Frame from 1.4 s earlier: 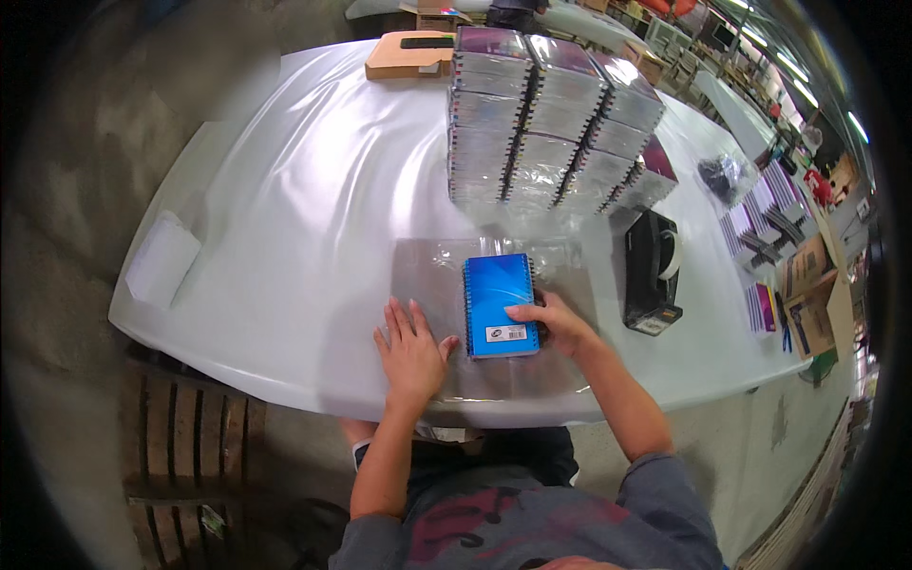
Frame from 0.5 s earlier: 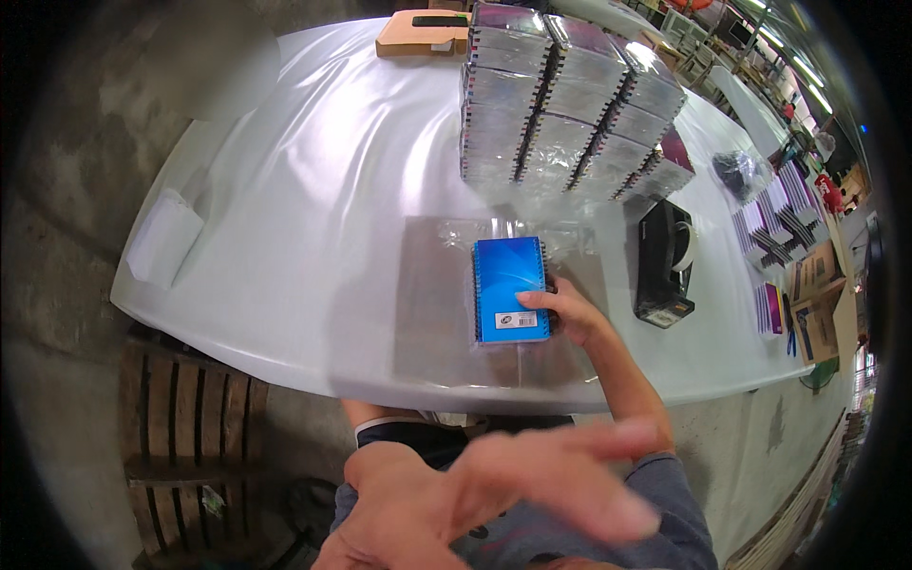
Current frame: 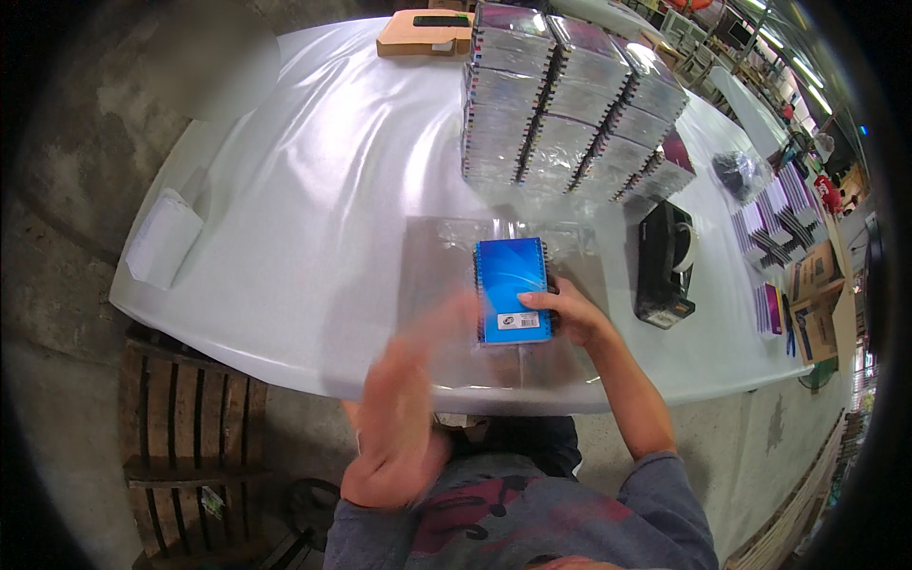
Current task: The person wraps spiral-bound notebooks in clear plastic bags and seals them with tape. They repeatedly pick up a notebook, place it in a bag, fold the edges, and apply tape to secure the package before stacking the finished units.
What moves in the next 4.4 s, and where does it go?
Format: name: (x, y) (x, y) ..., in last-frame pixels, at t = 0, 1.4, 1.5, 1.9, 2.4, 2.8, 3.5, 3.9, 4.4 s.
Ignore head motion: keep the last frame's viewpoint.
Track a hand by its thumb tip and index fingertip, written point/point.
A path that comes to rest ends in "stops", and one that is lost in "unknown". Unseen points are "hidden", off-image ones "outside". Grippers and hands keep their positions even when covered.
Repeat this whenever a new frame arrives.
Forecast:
left hand: (501, 442)/(474, 295) (461, 325)/(452, 245) (486, 326)/(479, 243) (515, 329)/(507, 238) (517, 316)/(524, 246) (516, 323)/(515, 279) (515, 318)/(518, 275) (518, 320)/(543, 275) (518, 318)/(535, 265)
right hand: (522, 299)/(521, 284) (514, 295)/(511, 285) (513, 297)/(511, 283) (507, 303)/(548, 261) (513, 297)/(549, 260) (558, 355)/(596, 329) (560, 342)/(606, 308) (534, 318)/(552, 262) (548, 238)/(566, 203)

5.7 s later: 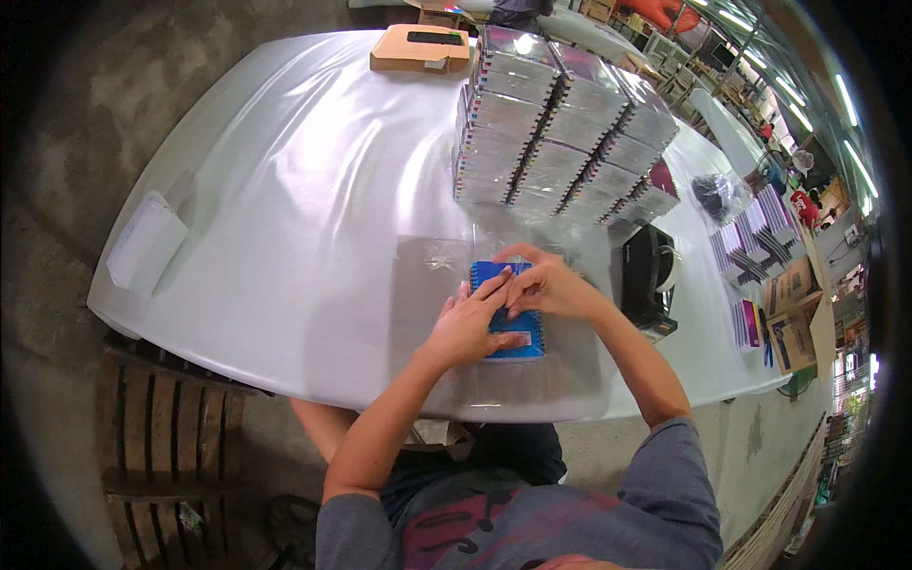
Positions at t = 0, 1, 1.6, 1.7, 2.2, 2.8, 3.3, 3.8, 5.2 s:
stack of spiral notebooks with blue back cover: (506, 311) (509, 312) (506, 310) (507, 311) (506, 312) (504, 313) (503, 307) (516, 329) (527, 334)
clear plastic wrapping sheet: (506, 313) (509, 317) (505, 315) (507, 315) (506, 316) (504, 318) (503, 312) (515, 331) (527, 338)
piece of clear tape: hidden hidden (667, 308) (668, 311) (668, 348) (482, 294) hidden hidden hidden
left hand: (524, 348)/(511, 282) (499, 326)/(501, 281) (497, 323)/(496, 280) (498, 324)/(498, 281) (495, 327)/(497, 283) (498, 325)/(498, 278) (516, 339)/(465, 271) (537, 367)/(474, 288) (510, 389)/(549, 357)
right hand: (518, 317)/(510, 303) (675, 315)/(688, 312) (674, 318)/(668, 311) (676, 322)/(670, 312) (673, 349)/(674, 350) (488, 299)/(508, 220) (515, 316)/(515, 293) (508, 365)/(537, 301) (545, 377)/(536, 331)

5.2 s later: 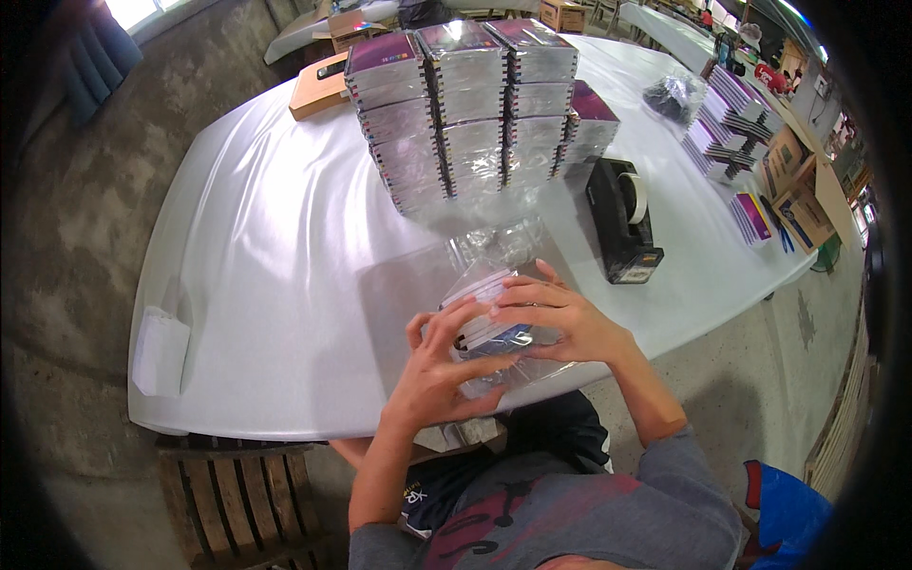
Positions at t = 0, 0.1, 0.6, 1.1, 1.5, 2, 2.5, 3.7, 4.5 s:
piece of clear tape: hidden hidden hidden hidden (647, 239) (650, 273) (499, 294) hidden hidden
left hand: (492, 381)/(510, 341) (471, 357)/(468, 305) (425, 241)/(440, 221) (477, 377)/(488, 320) (464, 379)/(496, 326) (460, 377)/(496, 328) (458, 385)/(497, 332) (487, 313)/(454, 271) (493, 345)/(449, 259)
right hand: (531, 355)/(496, 317) (534, 355)/(498, 315) (530, 349)/(496, 322) (589, 312)/(588, 272) (651, 239)/(643, 243) (659, 273)/(661, 269) (510, 305)/(474, 215) (489, 296)/(483, 266) (498, 309)/(498, 299)

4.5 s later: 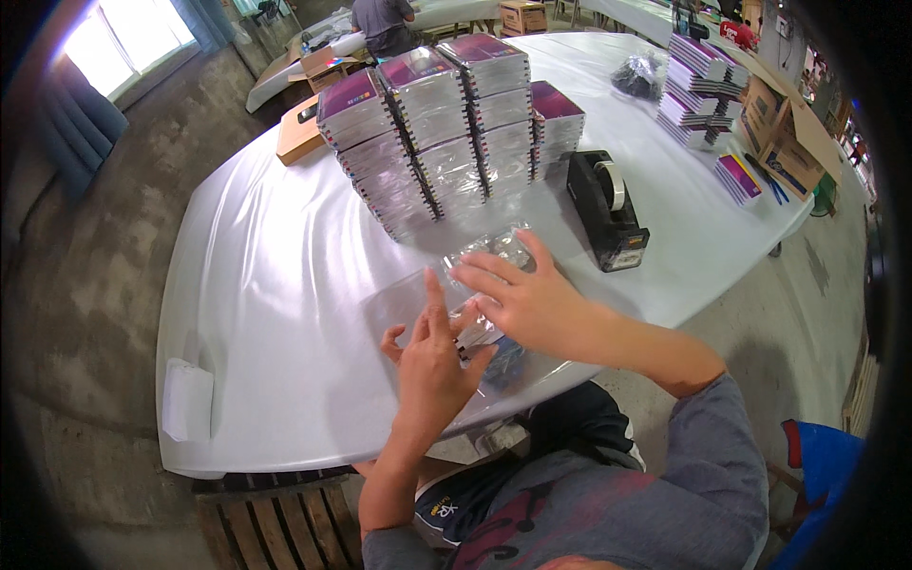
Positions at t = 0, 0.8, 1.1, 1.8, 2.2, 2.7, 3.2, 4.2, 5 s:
clear plastic wrapping sheet: (486, 329) (492, 324) (492, 325) (492, 320) (490, 319) (501, 330) (469, 334) (497, 343) (502, 340)
piece of clear tape: hidden (627, 220) (637, 230) (537, 316) (498, 330) hidden hidden hidden hidden
left hand: (493, 350)/(437, 276) (488, 347)/(490, 325) (486, 350)/(487, 326) (493, 349)/(475, 312) (490, 357)/(487, 320) (527, 324)/(502, 276) (481, 374)/(418, 327) (485, 405)/(450, 348) (476, 416)/(509, 341)
right hand: (491, 315)/(489, 306) (632, 212)/(623, 226) (655, 236)/(640, 232) (543, 307)/(533, 324) (503, 329)/(497, 354) (485, 399)/(513, 403) (511, 369)/(504, 262) (548, 372)/(537, 325) (637, 213)/(643, 213)

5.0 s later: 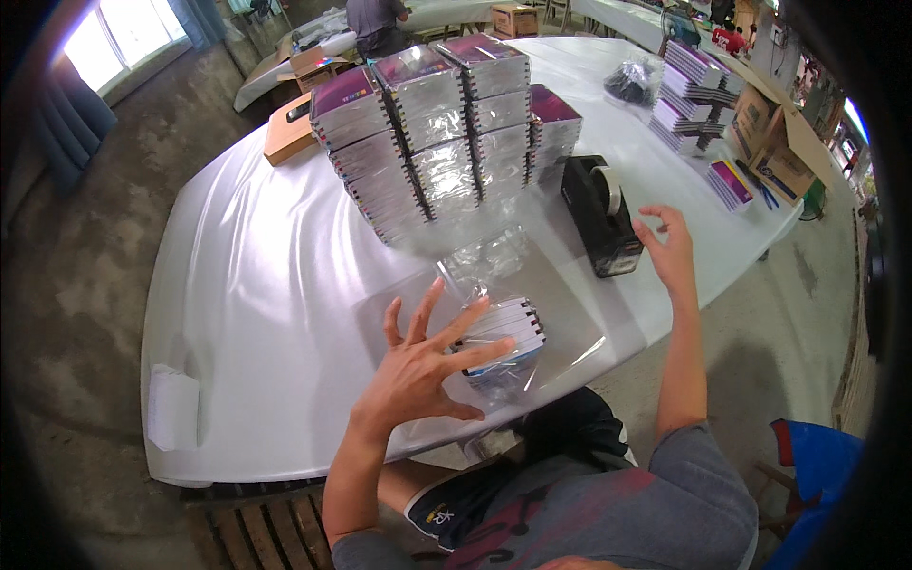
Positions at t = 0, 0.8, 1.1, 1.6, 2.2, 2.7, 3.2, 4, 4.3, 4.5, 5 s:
clear plastic wrapping sheet: (500, 348) (501, 348) (502, 349) (500, 347) (494, 344) (496, 338) stops
piece of clear tape: hidden (638, 245) (657, 262) (489, 321) hidden hidden hidden hidden hidden hidden hidden
left hand: (473, 425)/(507, 349) (465, 419)/(506, 352) (464, 419)/(510, 352) (459, 415)/(509, 346) (472, 405)/(503, 348) (487, 375)/(492, 347) (496, 358)/(444, 276) (504, 332)/(435, 267) (500, 325)/(480, 293) (501, 307)/(489, 309) (497, 326)/(487, 314)
right hand: (634, 218)/(639, 218) (643, 249)/(635, 246) (657, 266)/(654, 256) (496, 316)/(469, 232) (541, 357)/(495, 344) (510, 351)/(498, 338) (490, 352)/(507, 253) (481, 283)/(469, 277) (508, 284)/(489, 220) (511, 342)/(502, 297) (507, 313)/(508, 303)

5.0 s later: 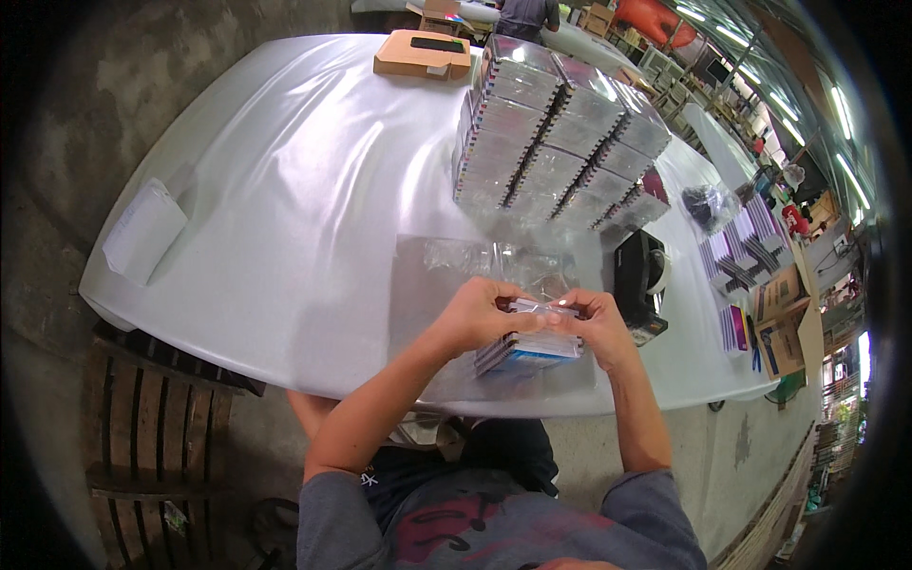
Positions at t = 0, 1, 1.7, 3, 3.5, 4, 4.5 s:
piece of clear tape: hidden hidden hidden (643, 362) (577, 365) (535, 356) hidden
left hand: (539, 327)/(526, 313) (540, 320)/(528, 308) (524, 358)/(545, 305) (511, 364)/(533, 337) (516, 365)/(533, 336) (510, 364)/(543, 335) (522, 372)/(542, 326)
right hand: (550, 320)/(551, 313) (549, 326)/(550, 308) (557, 345)/(549, 332) (644, 361)/(650, 352) (593, 357)/(571, 368) (541, 350)/(517, 368) (507, 375)/(513, 387)

